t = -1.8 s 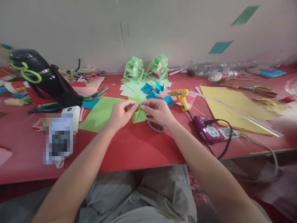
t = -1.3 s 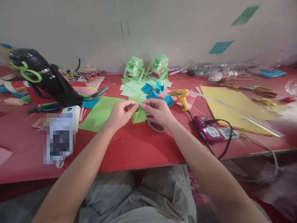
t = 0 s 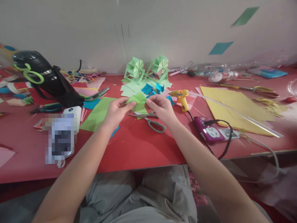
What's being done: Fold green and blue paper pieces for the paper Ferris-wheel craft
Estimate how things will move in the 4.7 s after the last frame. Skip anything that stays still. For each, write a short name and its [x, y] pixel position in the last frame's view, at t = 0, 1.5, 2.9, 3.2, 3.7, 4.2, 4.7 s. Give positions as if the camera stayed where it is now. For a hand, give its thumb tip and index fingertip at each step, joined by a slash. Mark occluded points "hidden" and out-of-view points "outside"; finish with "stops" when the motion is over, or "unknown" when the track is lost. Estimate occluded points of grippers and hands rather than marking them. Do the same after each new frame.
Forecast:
small folded green paper piece: [138, 102] [139, 110] stops
right hand: [146, 99]/[148, 102] [143, 103]/[144, 107] [143, 106]/[142, 111] [143, 105]/[142, 110] [140, 106]/[142, 113] [141, 106]/[141, 111] [143, 104]/[143, 109]

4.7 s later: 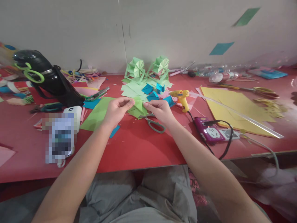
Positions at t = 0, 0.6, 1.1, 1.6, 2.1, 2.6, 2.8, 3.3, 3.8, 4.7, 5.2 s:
small folded green paper piece: [138, 108] [139, 110] [139, 113] [138, 104] [141, 105] [142, 110] [142, 110] [139, 106] [140, 100] [140, 103] [139, 101]
left hand: [135, 101]/[135, 101] [140, 107]/[139, 101] [141, 110]/[141, 105] [135, 103]/[132, 103] [144, 110]/[140, 108] [142, 108]/[138, 111] [143, 109]/[140, 112] [139, 105]/[138, 109] [135, 99]/[134, 106] [138, 102]/[136, 105] [136, 101]/[133, 104]
right hand: [143, 104]/[144, 109] [143, 105]/[143, 107] [141, 107]/[139, 108] [145, 100]/[150, 106] [146, 106]/[147, 108] [144, 106]/[142, 107] [144, 106]/[141, 107] [142, 108]/[137, 107] [148, 98]/[148, 91] [143, 102]/[145, 107] [141, 106]/[144, 113]

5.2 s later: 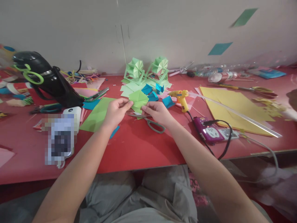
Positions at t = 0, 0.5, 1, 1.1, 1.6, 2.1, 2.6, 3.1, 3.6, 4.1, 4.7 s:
small folded green paper piece: [138, 101] [139, 102] [139, 102] [139, 102] [139, 102] [139, 103] [137, 108] [138, 108] [137, 106] [136, 107] [137, 109]
left hand: [135, 102]/[132, 104] [134, 102]/[131, 104] [136, 103]/[133, 104] [136, 103]/[133, 105] [134, 102]/[131, 101] [133, 103]/[131, 101] [142, 109]/[140, 104] [137, 110]/[130, 109] [136, 106]/[132, 105] [133, 106]/[130, 100] [138, 105]/[135, 104]
right hand: [140, 107]/[144, 113] [142, 109]/[145, 114] [143, 109]/[146, 114] [143, 109]/[146, 115] [141, 110]/[145, 116] [141, 105]/[144, 112] [139, 110]/[142, 116] [141, 109]/[144, 116] [143, 106]/[143, 109] [145, 106]/[143, 102] [140, 108]/[140, 108]

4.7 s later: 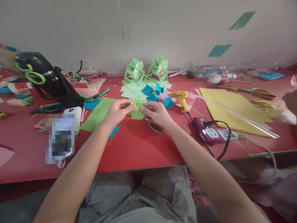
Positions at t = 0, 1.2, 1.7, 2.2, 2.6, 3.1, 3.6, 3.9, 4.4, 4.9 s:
small folded green paper piece: [137, 109] [141, 117] [142, 118] [142, 117] [142, 117] [141, 116] [142, 113] stops
left hand: [138, 105]/[136, 104] [141, 113]/[141, 111] [140, 119]/[142, 112] [140, 119]/[143, 112] [139, 120]/[140, 108] [137, 119]/[137, 110] [139, 116]/[139, 106] [143, 112]/[138, 107] [141, 110]/[136, 106] [144, 111]/[140, 107]
right hand: [140, 108]/[140, 109] [136, 120]/[139, 116] [136, 119]/[139, 119] [137, 118]/[140, 116] [139, 110]/[142, 109] [140, 107]/[143, 111] [144, 105]/[145, 107] [144, 104]/[145, 107] [144, 103]/[145, 106] [142, 103]/[144, 106]

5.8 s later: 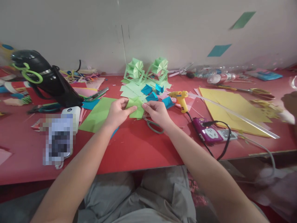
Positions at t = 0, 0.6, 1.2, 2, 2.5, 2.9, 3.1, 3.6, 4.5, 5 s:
small folded green paper piece: [136, 108] [140, 109] [139, 111] [137, 116] [137, 115] [135, 109] [133, 113] [134, 113] [135, 115] [136, 117]
left hand: [140, 107]/[135, 102] [140, 108]/[137, 102] [140, 108]/[137, 103] [138, 106]/[134, 111] [140, 110]/[137, 111] [135, 105]/[132, 103] [135, 106]/[132, 103] [137, 106]/[133, 105] [138, 111]/[137, 107] [136, 113]/[138, 109]
right hand: [142, 103]/[144, 110] [139, 108]/[142, 109] [140, 106]/[145, 112] [137, 110]/[146, 117] [139, 106]/[144, 114] [139, 109]/[144, 113] [137, 115]/[137, 110] [139, 111]/[136, 106] [140, 113]/[139, 112] [139, 112]/[138, 111]

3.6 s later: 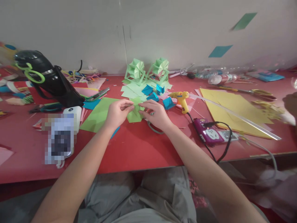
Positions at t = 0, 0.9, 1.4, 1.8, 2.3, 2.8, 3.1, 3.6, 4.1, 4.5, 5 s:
small folded green paper piece: [135, 113] [136, 116] [137, 117] [135, 121] [135, 123] [134, 123] [134, 124] [134, 124] [134, 124] [135, 120] [136, 116]
left hand: [137, 106]/[134, 105] [138, 111]/[138, 108] [137, 113]/[138, 109] [133, 116]/[133, 115] [134, 119]/[134, 119] [128, 121]/[130, 122] [131, 120]/[131, 122] [132, 121]/[132, 120] [133, 121]/[131, 121] [133, 116]/[131, 119] [134, 112]/[133, 115]
right hand: [140, 111]/[137, 106] [141, 113]/[139, 113] [139, 113]/[139, 111] [141, 115]/[136, 114] [140, 118]/[136, 119] [141, 121]/[136, 123] [141, 123]/[138, 126] [141, 125]/[139, 127] [138, 120]/[137, 121] [138, 117]/[139, 118] [138, 115]/[139, 117]

